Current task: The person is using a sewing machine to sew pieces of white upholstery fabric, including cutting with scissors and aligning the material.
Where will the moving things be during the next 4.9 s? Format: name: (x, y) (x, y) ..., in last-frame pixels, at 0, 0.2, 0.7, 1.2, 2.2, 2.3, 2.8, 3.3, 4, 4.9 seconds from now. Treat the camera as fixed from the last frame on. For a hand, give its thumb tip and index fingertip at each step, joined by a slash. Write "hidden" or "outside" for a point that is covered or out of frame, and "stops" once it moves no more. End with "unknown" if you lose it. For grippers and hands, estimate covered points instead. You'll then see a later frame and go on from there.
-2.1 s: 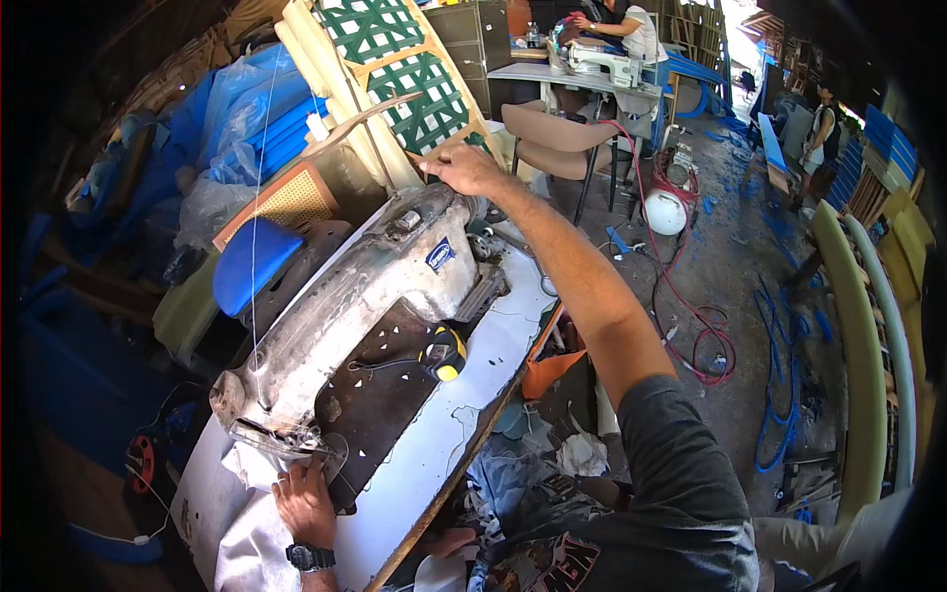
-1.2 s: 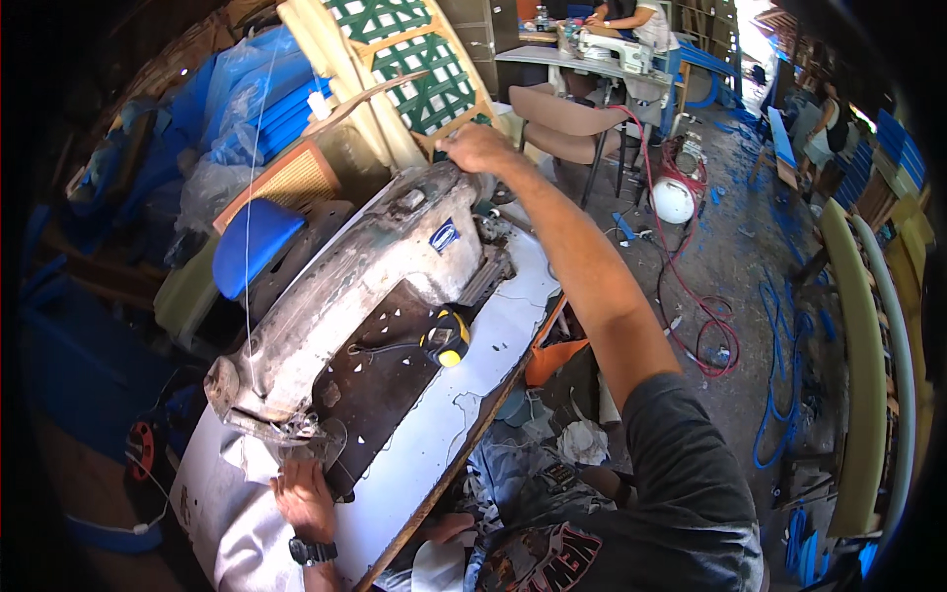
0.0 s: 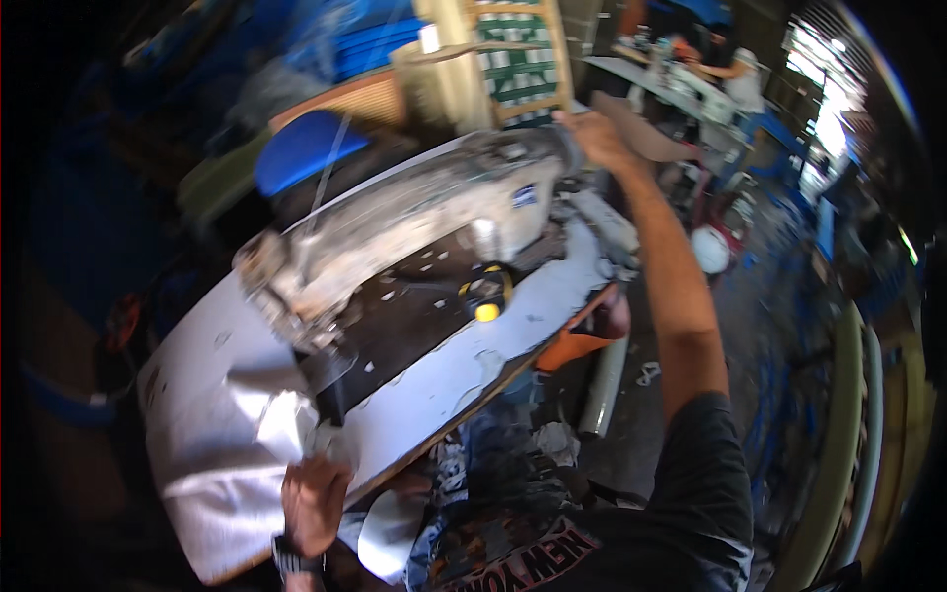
white upholstery fabric: (237, 474) (242, 457) (242, 465) (243, 468) (259, 439) (251, 452) (269, 461) (264, 489) (324, 502) (296, 522)
large metal scissors: (599, 244) (599, 244) (547, 341) (469, 466) (651, 235) (629, 232) (601, 242) stops
left hand: (345, 479)/(342, 476) (351, 475)/(348, 470) (356, 482)/(351, 472) (362, 473)/(356, 465) (306, 476)/(269, 449) (323, 491)/(286, 463) (388, 524)/(342, 492) (355, 442)/(379, 421) (346, 438)/(354, 418) (393, 474)/(391, 464)
right hand: (556, 112)/(573, 134) (615, 213)/(622, 212) (630, 276)/(639, 272) (523, 518)/(518, 505) (644, 255)/(652, 252) (625, 258)/(635, 248) (346, 432)/(334, 404) (411, 457)/(387, 437) (364, 482)/(374, 428) (415, 466)/(409, 454)

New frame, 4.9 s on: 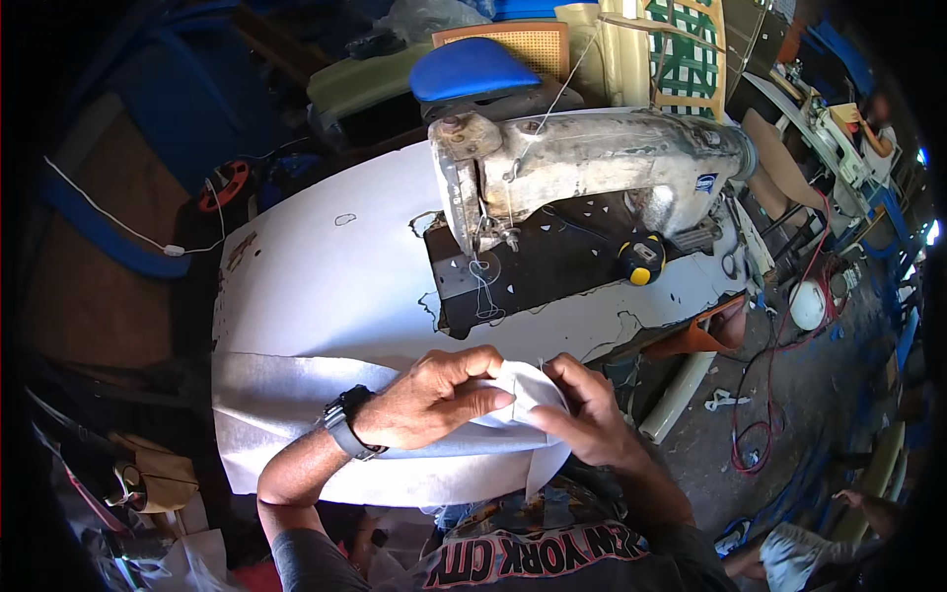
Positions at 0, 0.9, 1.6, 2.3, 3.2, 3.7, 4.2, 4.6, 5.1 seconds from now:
white upholstery fabric: (377, 429) (366, 400) (451, 374) (479, 373) (433, 399) (363, 386) (365, 368) stops
left hand: (508, 404)/(506, 393) (474, 328)/(478, 308) (446, 326)/(444, 317) (457, 350)/(465, 332) (441, 354)/(434, 344) (491, 369)/(491, 337) (480, 342)/(488, 295) (483, 335)/(489, 289) (490, 329)/(487, 287)
right hand: (534, 401)/(527, 388) (515, 312)/(512, 304) (467, 352)/(480, 328) (492, 346)/(496, 345) (479, 341)/(491, 341) (502, 303)/(518, 305) (496, 271)/(511, 265) (491, 272)/(512, 265) (496, 267)/(512, 259)

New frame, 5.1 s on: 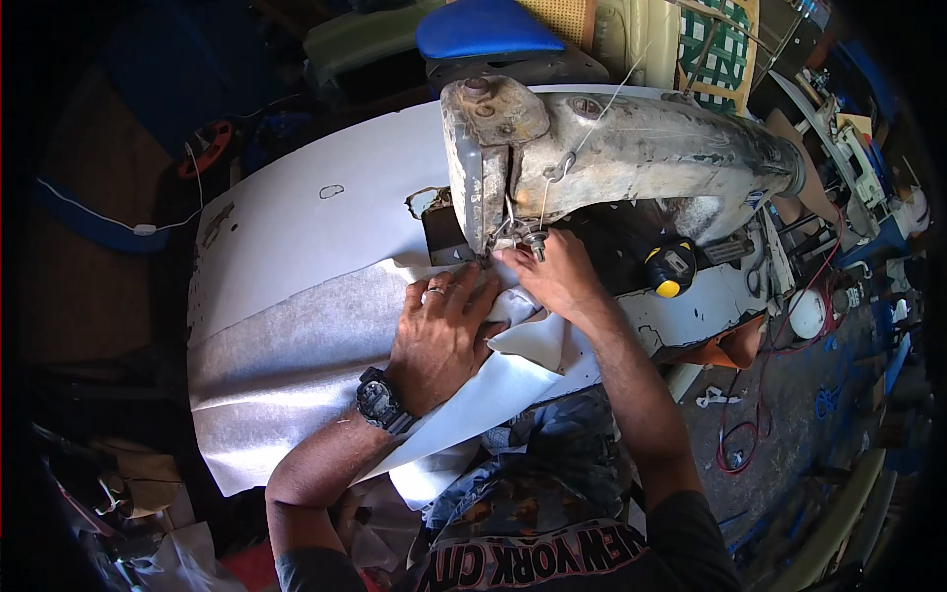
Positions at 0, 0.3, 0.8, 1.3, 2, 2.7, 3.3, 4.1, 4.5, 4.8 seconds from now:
white upholstery fabric: (352, 363) (354, 365) (359, 367) (395, 334) (468, 319) (351, 376) (353, 366) (443, 357) (407, 384) (349, 364)
sewing machine handwheel: (792, 169) (792, 169) (787, 167) (745, 164) (763, 160) (791, 166) stops
left hand: (493, 332)/(492, 284) (495, 334)/(490, 289) (495, 332)/(491, 287) (452, 318)/(467, 282) (459, 304)/(467, 271) (456, 363)/(465, 351) (452, 358)/(463, 345) (410, 331)/(431, 311) (438, 346)/(465, 324) (451, 353)/(464, 338)
right hand: (503, 257)/(521, 249) (756, 183)/(752, 217) (791, 138)/(781, 152) (755, 144)/(753, 148) (780, 141)/(768, 139) (614, 314)/(610, 310) (544, 339)/(539, 327) (475, 334)/(480, 313) (508, 331)/(499, 322) (523, 329)/(501, 314)

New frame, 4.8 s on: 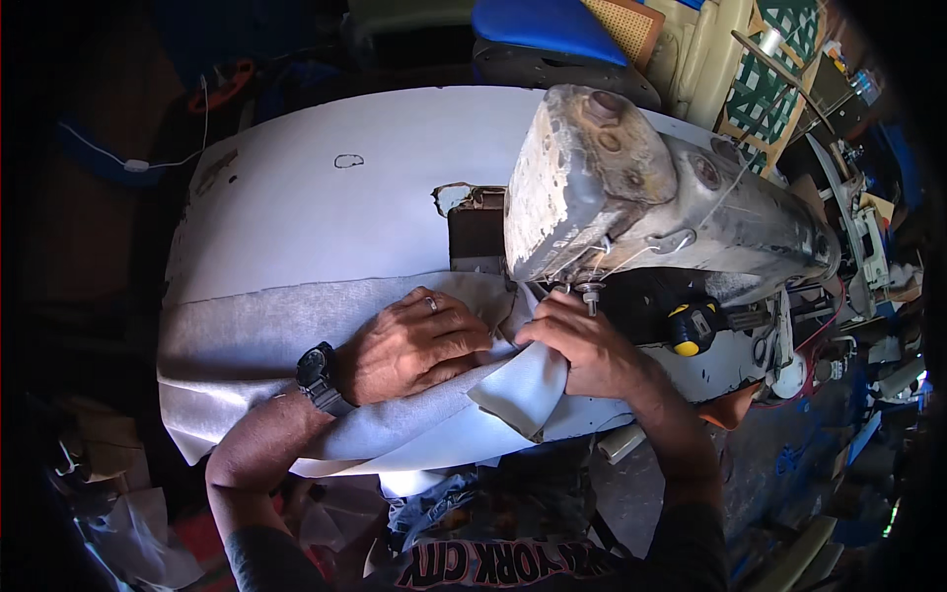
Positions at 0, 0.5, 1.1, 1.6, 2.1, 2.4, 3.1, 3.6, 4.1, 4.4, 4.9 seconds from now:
white upholstery fabric: (348, 363) (365, 363) (378, 352) (373, 356) (372, 358) (375, 357) (375, 360) (373, 358) stops
left hand: (463, 371)/(480, 358) (490, 352)/(504, 334) (481, 347)/(501, 335) (484, 350)/(503, 334) (484, 350)/(503, 334) (493, 352)/(511, 329) (489, 359)/(514, 338) (485, 347)/(512, 323) (494, 336)/(516, 306) (490, 341)/(516, 318) (488, 344)/(515, 327)
right hand: (541, 359)/(525, 341) (554, 350)/(552, 337) (555, 355)/(544, 338) (546, 352)/(540, 338) (551, 348)/(548, 334) (551, 354)/(549, 342) (556, 365)/(550, 353) (557, 346)/(546, 339) (556, 330)/(545, 319) (553, 332)/(540, 321) (559, 332)/(547, 321)

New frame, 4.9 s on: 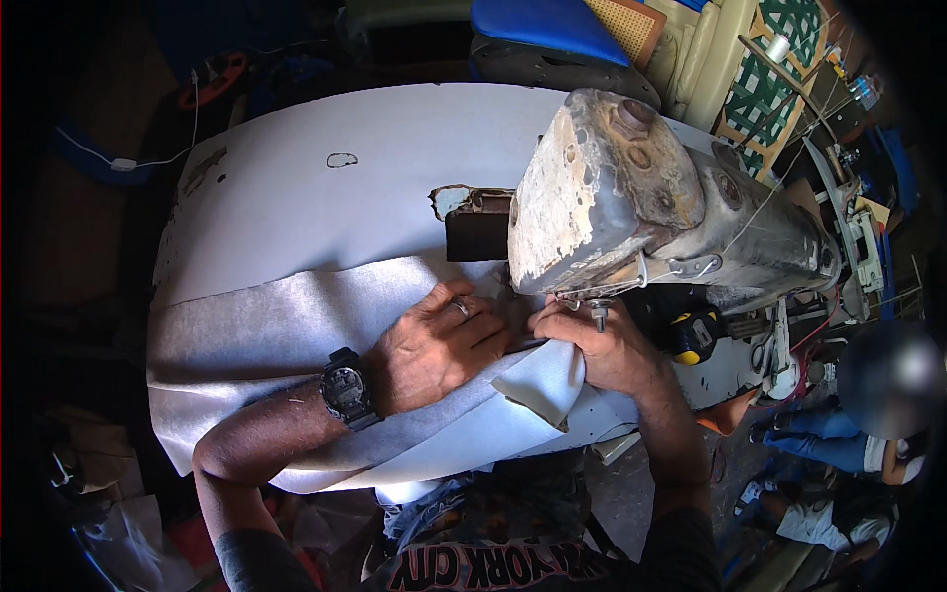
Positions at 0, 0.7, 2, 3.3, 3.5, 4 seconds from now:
white upholstery fabric: (355, 364) (355, 360) (354, 356) (360, 354) (361, 356) (383, 359)
left hand: (478, 353)/(506, 336) (474, 340)/(497, 318) (481, 354)/(508, 332) (478, 360)/(504, 342) (479, 359)/(502, 344) (461, 347)/(489, 331)
right hand: (552, 340)/(540, 330) (551, 330)/(534, 318) (550, 345)/(541, 329) (547, 365)/(546, 353) (548, 371)/(547, 356) (530, 370)/(529, 350)

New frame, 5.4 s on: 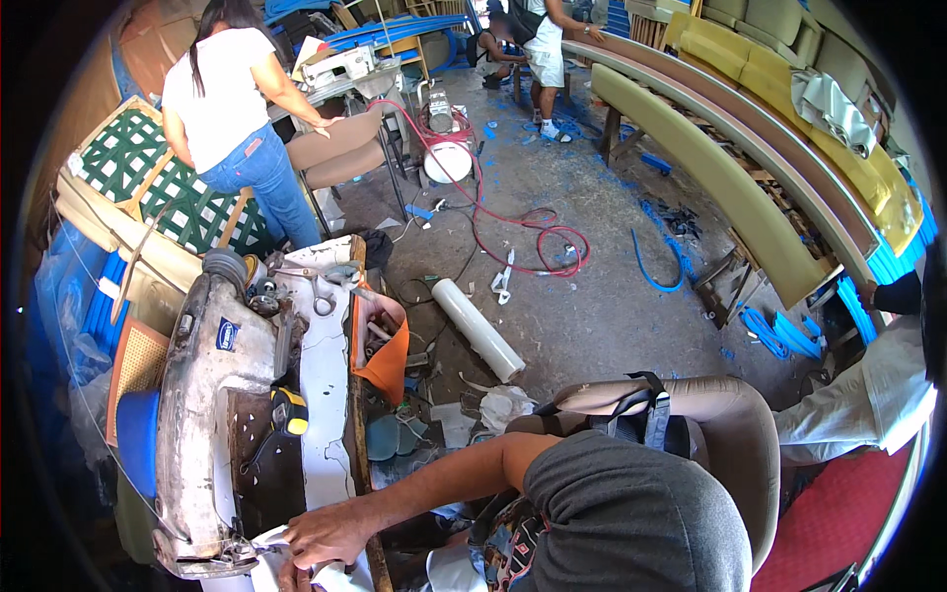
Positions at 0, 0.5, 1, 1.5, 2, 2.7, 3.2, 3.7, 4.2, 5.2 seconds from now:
white upholstery fabric: (303, 570) (304, 568) (307, 583) hidden hidden (280, 553) outside outside outside outside
left hand: (311, 584)/(301, 562) (311, 586)/(301, 562) (320, 586)/(291, 565) (314, 510)/(295, 486) (308, 516)/(290, 494) (314, 526)/(297, 505) (323, 569)/(305, 549) outside (363, 590)/outside (353, 585)/(333, 567)
right hand: (330, 568)/(316, 559) (329, 567)/(316, 558) (449, 405)/(443, 397) (517, 365)/(525, 362) (510, 368)/(514, 364) (512, 376)/(521, 373) (436, 349)/(435, 345) (330, 554)/(315, 585) (334, 532)/(325, 539) (359, 525)/(342, 537)

